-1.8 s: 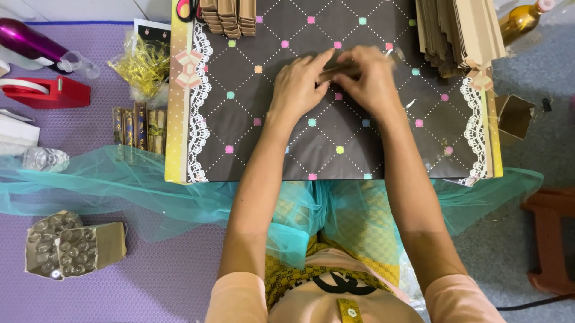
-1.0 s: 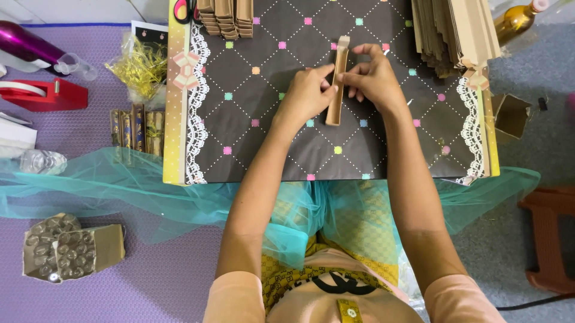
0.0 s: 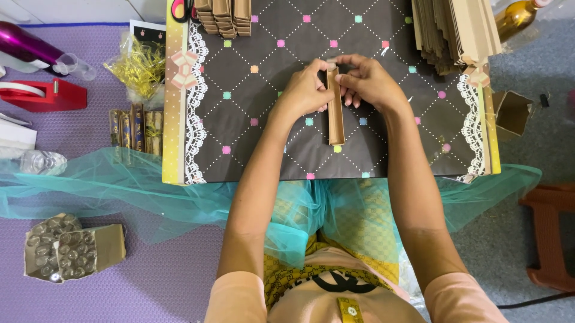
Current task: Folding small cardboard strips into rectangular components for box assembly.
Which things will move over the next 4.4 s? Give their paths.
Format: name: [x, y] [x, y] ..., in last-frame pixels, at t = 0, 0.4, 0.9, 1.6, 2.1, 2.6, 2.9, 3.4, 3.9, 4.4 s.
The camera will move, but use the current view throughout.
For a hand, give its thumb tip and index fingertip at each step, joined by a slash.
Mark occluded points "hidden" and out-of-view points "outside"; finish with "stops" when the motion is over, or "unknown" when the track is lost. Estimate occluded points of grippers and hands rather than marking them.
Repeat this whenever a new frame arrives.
narrow folded brown cardboard tray: [334, 105] [335, 107] [336, 111] [336, 111] [337, 110] [341, 102] [346, 83] [336, 73] [330, 71] [326, 72]
left hand: [327, 94]/[332, 71] [325, 95]/[331, 73] [328, 101]/[334, 75] [330, 100]/[334, 74] [326, 91]/[333, 69] [311, 74]/[316, 71] [315, 84]/[319, 70] [316, 79]/[319, 78] [317, 76]/[318, 76] [321, 77]/[324, 77]
right hand: [339, 78]/[334, 62] [337, 77]/[336, 71] [336, 76]/[336, 77] [339, 75]/[336, 77] [340, 70]/[338, 71] [327, 96]/[328, 70] [338, 89]/[330, 73] [342, 82]/[342, 77] [349, 78]/[348, 70] [345, 84]/[346, 75]

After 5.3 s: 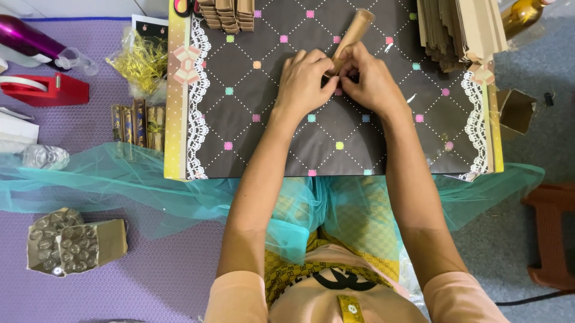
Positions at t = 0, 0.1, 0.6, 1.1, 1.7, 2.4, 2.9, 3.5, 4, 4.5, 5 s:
narrow folded brown cardboard tray: [348, 44] [354, 49] [343, 67] [333, 69] [325, 44] [359, 53] [339, 62] [329, 66] [313, 55] [331, 44] [337, 53]
left hand: [336, 78]/[331, 74] [327, 77]/[326, 76] [326, 77]/[328, 76] [326, 76]/[330, 74] [328, 73]/[336, 67] [327, 79]/[329, 77] [317, 73]/[319, 68] [324, 74]/[325, 72] [328, 75]/[331, 73] [325, 73]/[333, 66] [339, 78]/[330, 78]
right hand: [349, 81]/[342, 63] [351, 77]/[339, 62] [344, 76]/[346, 68] [344, 79]/[350, 73] [340, 84]/[343, 81] [348, 68]/[347, 58] [345, 70]/[349, 64] [339, 78]/[345, 71] [337, 81]/[344, 76] [332, 87]/[339, 84] [352, 75]/[348, 66]

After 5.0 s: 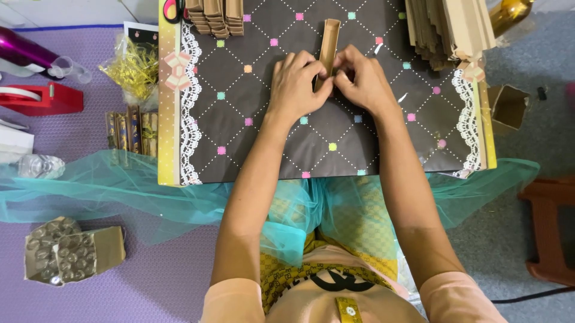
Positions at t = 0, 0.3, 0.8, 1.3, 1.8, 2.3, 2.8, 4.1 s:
narrow folded brown cardboard tray: [327, 56] [333, 63] [328, 70] [318, 71] [300, 70] [300, 58] [309, 46] [327, 66]
left hand: [330, 80]/[322, 80] [321, 86]/[319, 84] [310, 80]/[313, 77] [306, 78]/[307, 76] [310, 80]/[312, 79] [312, 85]/[315, 82] [322, 85]/[316, 79] [303, 77]/[303, 74]
right hand: [343, 77]/[339, 68] [342, 72]/[337, 64] [337, 81]/[335, 76] [338, 82]/[335, 76] [331, 88]/[329, 82] [326, 90]/[325, 84] [334, 84]/[333, 72] [335, 74]/[338, 68]

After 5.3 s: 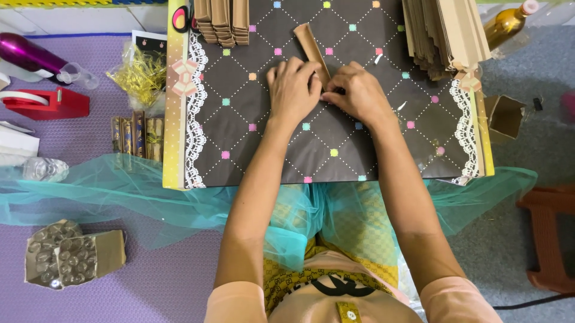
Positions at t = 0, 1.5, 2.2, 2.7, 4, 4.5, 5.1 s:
narrow folded brown cardboard tray: [314, 59] [324, 70] [319, 70] [322, 75] [324, 71] [322, 74] [323, 78]
left hand: [314, 77]/[319, 70] [291, 78]/[301, 73] [275, 78]/[289, 62] [302, 83]/[306, 79] [289, 78]/[303, 72] [292, 79]/[305, 71] [296, 86]/[304, 89]
right hand: [323, 98]/[332, 93] [350, 80]/[353, 70] [348, 80]/[349, 75] [340, 84]/[343, 78] [349, 80]/[349, 75] [342, 82]/[345, 78] [341, 79]/[343, 75]

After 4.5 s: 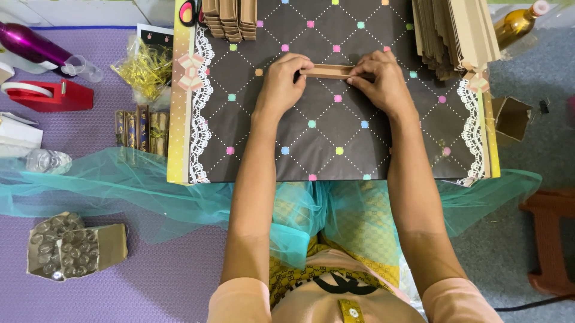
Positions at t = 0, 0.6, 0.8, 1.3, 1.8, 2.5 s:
narrow folded brown cardboard tray: [329, 71] [329, 75] [328, 78] [257, 10] [248, 1] hidden
left hand: [298, 76]/[311, 68] [302, 83]/[310, 85] [302, 88]/[298, 94] [260, 32]/[257, 30] [242, 19]/[248, 18] [266, 19]/[255, 8]
right hand: [349, 79]/[351, 75] [347, 76]/[350, 72] [346, 76]/[347, 70] [346, 68]/[357, 47] [345, 68]/[354, 53] [350, 65]/[358, 55]

